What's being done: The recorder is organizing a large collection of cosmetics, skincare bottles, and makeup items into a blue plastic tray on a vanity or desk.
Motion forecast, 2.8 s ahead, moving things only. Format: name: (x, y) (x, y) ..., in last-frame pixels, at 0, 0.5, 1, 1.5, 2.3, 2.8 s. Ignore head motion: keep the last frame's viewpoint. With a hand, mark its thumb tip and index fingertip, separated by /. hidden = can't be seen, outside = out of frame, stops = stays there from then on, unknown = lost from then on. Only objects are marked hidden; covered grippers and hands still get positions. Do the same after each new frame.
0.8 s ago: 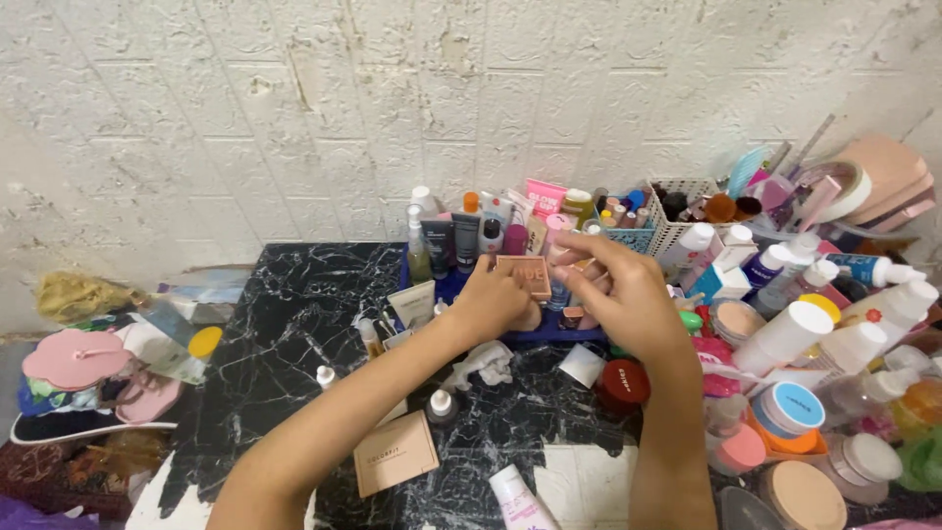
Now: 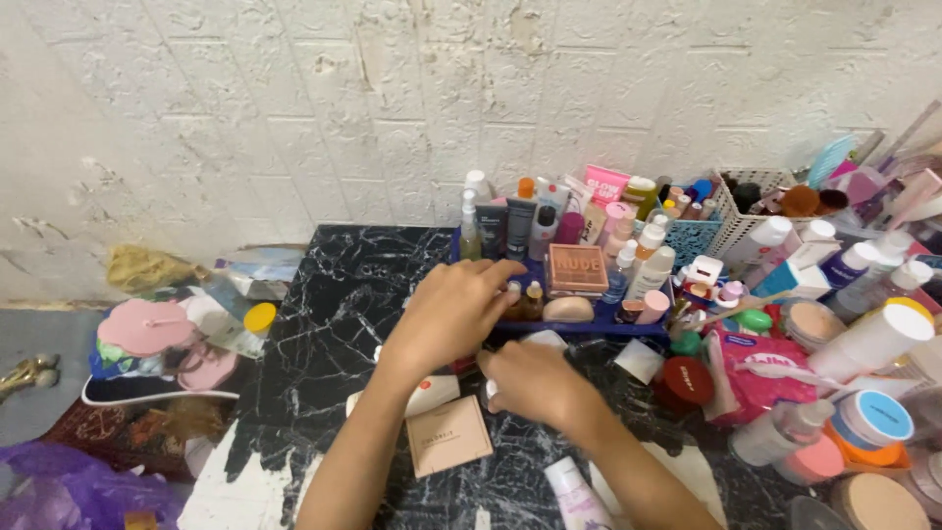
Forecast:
small dark dropper bottle with white cap: (492, 393) (594, 300) stops
left hand: (516, 295)/(518, 273) (534, 299)/(537, 283) (546, 309)/(553, 294) (543, 304)/(549, 290) (536, 293)/(539, 276) (536, 298)/(538, 281)
right hand: (493, 404)/(489, 371) (613, 288)/(608, 282) (613, 282)/(611, 278) (584, 350)/(574, 338) (636, 271)/(642, 254) (628, 287)/(635, 265)

